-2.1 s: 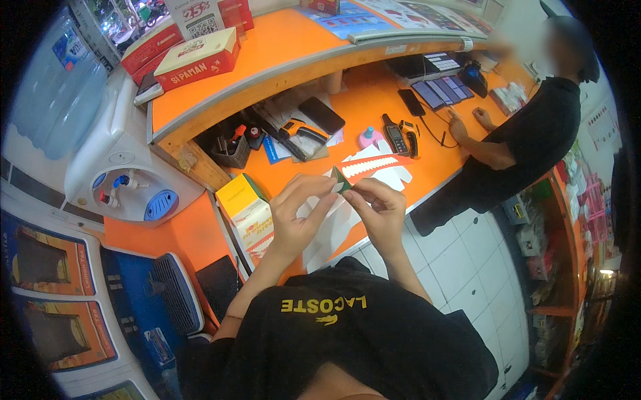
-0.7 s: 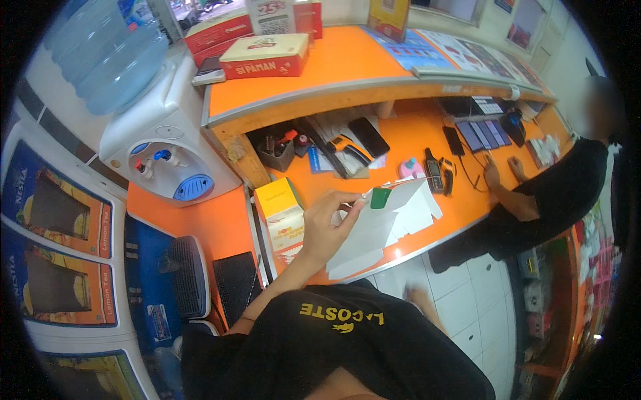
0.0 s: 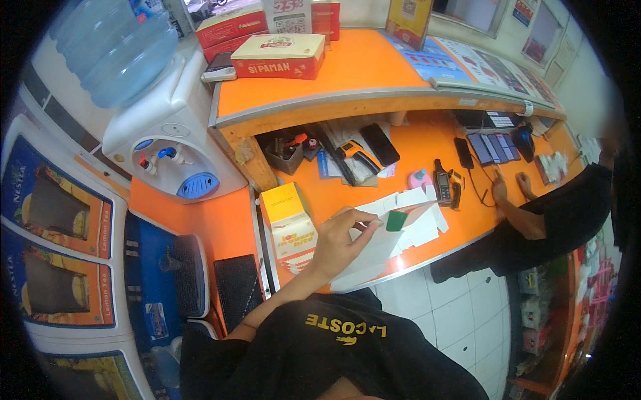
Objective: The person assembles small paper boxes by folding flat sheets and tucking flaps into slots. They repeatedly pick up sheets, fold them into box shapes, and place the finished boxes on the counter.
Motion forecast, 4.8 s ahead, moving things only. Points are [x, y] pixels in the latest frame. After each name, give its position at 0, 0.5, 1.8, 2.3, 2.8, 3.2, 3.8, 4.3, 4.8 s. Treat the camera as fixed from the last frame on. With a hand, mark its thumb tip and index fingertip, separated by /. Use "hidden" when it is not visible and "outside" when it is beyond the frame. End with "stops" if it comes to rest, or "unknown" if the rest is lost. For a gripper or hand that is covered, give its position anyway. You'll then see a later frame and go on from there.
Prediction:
printed paper food box: [379, 236] [383, 234] [384, 245] [389, 243] [387, 233] [380, 245] [365, 216] [367, 223] [365, 218]
left hand: [375, 223]/[370, 219] [375, 217]/[370, 205] [375, 226]/[365, 221] [377, 229]/[376, 215] [372, 218]/[376, 197] [357, 191]/[348, 159] [389, 226]/[386, 202] [387, 230]/[391, 210] [382, 224]/[384, 203]
right hand: [397, 342]/[398, 345] [390, 213]/[400, 200] [382, 239]/[387, 227] [388, 232]/[393, 221] [381, 236]/[380, 218] [422, 229]/[427, 221] [406, 231]/[411, 225] [404, 232]/[408, 226] [393, 232]/[400, 224]

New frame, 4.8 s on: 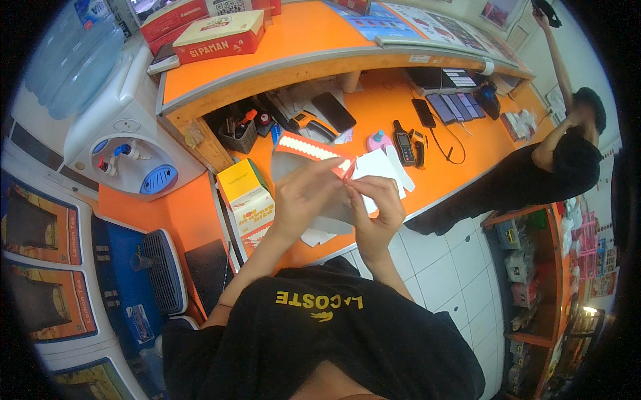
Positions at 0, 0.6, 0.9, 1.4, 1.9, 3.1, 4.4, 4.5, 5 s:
printed paper food box: [316, 180] [294, 152] [279, 163] [288, 173] [287, 174] [344, 170] [372, 203] [374, 201] [357, 211]
left hand: [335, 184]/[334, 162] [314, 177]/[310, 162] [324, 184]/[315, 160] [330, 201]/[332, 184] [329, 196]/[326, 179] [317, 191]/[322, 178] [319, 198]/[322, 189] [320, 201]/[326, 188] [309, 194]/[312, 187]
right hand: [348, 191]/[353, 181] [357, 194]/[356, 184] [350, 190]/[354, 182] [346, 190]/[351, 185] [342, 191]/[348, 182] [334, 197]/[336, 182] [322, 198]/[330, 182] [321, 200]/[328, 184] [321, 209]/[327, 192]

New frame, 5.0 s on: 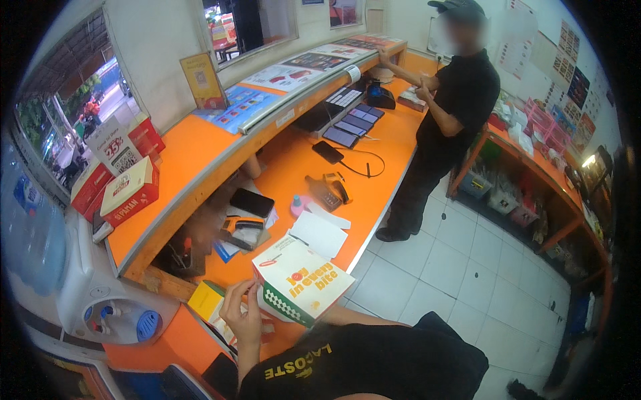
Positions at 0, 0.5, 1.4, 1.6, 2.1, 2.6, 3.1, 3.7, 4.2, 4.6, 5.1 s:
printed paper food box: [301, 279] [287, 245] [270, 266] [273, 273] [265, 280] [258, 291] [245, 295] [236, 298] [220, 271] [270, 280] [283, 277]
left hand: [253, 288]/[252, 282] [253, 278]/[259, 263] [231, 273]/[246, 262] [255, 272]/[255, 261] [267, 275]/[267, 264] [257, 283]/[255, 276] [252, 294]/[241, 288] [251, 290]/[240, 277] [235, 288]/[224, 275] [249, 312]/[248, 298] [277, 294]/[263, 275]
right hand: [274, 292]/[270, 278] [266, 311]/[261, 265] [270, 288]/[264, 274] [282, 277]/[277, 270] [278, 275]/[276, 268] [272, 281]/[271, 273] [264, 287]/[260, 279] [255, 284]/[251, 276] [246, 301]/[236, 288] [291, 252]/[283, 244] [297, 264]/[288, 259]

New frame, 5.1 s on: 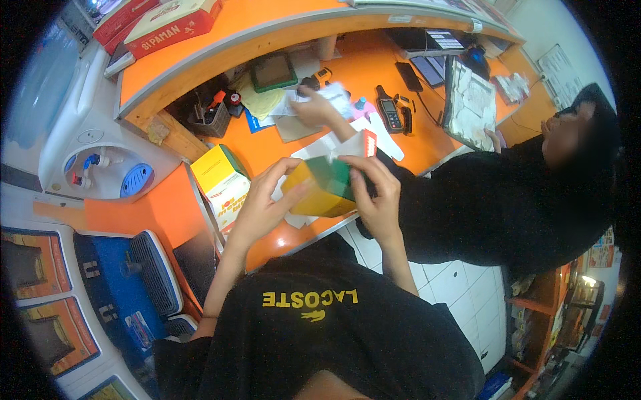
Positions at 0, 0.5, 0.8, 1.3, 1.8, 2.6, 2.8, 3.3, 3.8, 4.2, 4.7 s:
printed paper food box: [325, 180] [331, 156] [327, 160] [315, 171] [324, 162] [357, 190] [346, 184] [327, 195] [300, 197] [311, 173] [310, 180]
left hand: [309, 197]/[301, 166] [298, 187]/[297, 179] [288, 192]/[297, 189] [282, 211]/[286, 191] [287, 204]/[292, 187] [337, 180]/[335, 148] [330, 143]/[340, 121] [314, 128]/[319, 139] [264, 129]/[277, 121] [286, 142]/[279, 122] [281, 159]/[282, 145]
right hand: [351, 174]/[344, 162] [314, 204]/[306, 197] [305, 208]/[299, 199] [292, 211]/[289, 202] [298, 196]/[300, 185] [392, 173]/[393, 165] [373, 167]/[375, 157] [353, 172]/[347, 177] [320, 182]/[321, 174] [326, 178]/[340, 160] [340, 180]/[349, 170]

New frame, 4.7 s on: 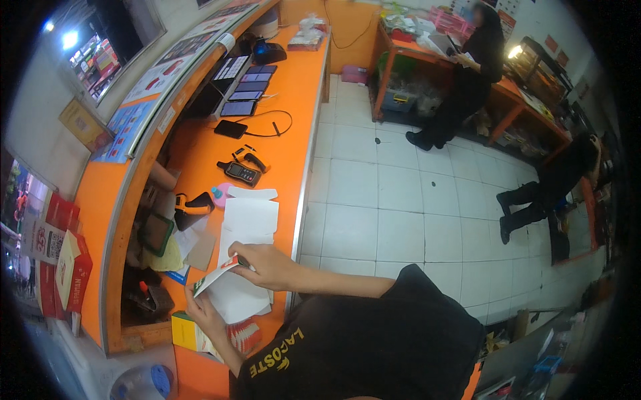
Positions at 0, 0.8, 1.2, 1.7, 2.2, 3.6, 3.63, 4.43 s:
printed paper food box: [228, 285] [216, 280] [225, 286] [182, 325] [199, 337] stops
left hand: [205, 290]/[197, 281] [216, 302]/[201, 291] [221, 302]/[210, 286] [186, 341]/[165, 336] [206, 342]/[180, 342] [200, 342]/[179, 339] [198, 343]/[179, 339] [232, 272]/[200, 258]
right hand: [236, 270]/[235, 258] [235, 283]/[229, 232] [225, 293]/[225, 250] [200, 311]/[185, 286] [218, 328]/[195, 305] [220, 298]/[213, 277] [219, 282]/[215, 259] [232, 201]/[228, 198]

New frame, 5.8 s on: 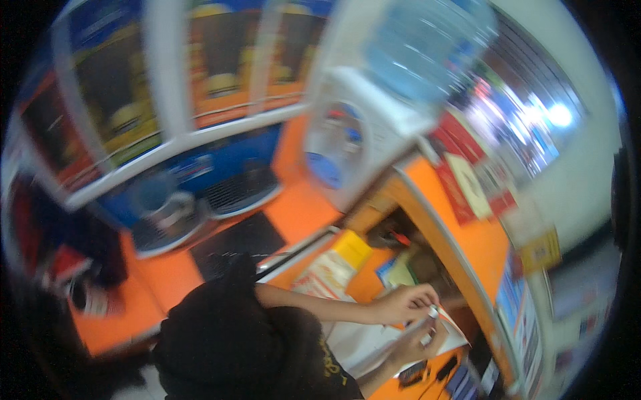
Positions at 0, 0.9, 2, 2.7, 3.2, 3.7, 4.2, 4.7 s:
printed paper food box: [386, 338] [267, 398] outside outside outside outside outside [151, 385]
left hand: [426, 314]/[430, 305] outside outside outside outside [137, 359]/[127, 338] outside/[163, 371] outside/[173, 394]
right hand: [431, 321]/[433, 320] [286, 377]/[280, 372] outside/[199, 396] outside [227, 399]/[229, 378] outside/[220, 396] [204, 393]/[199, 383] [209, 395]/[212, 389]

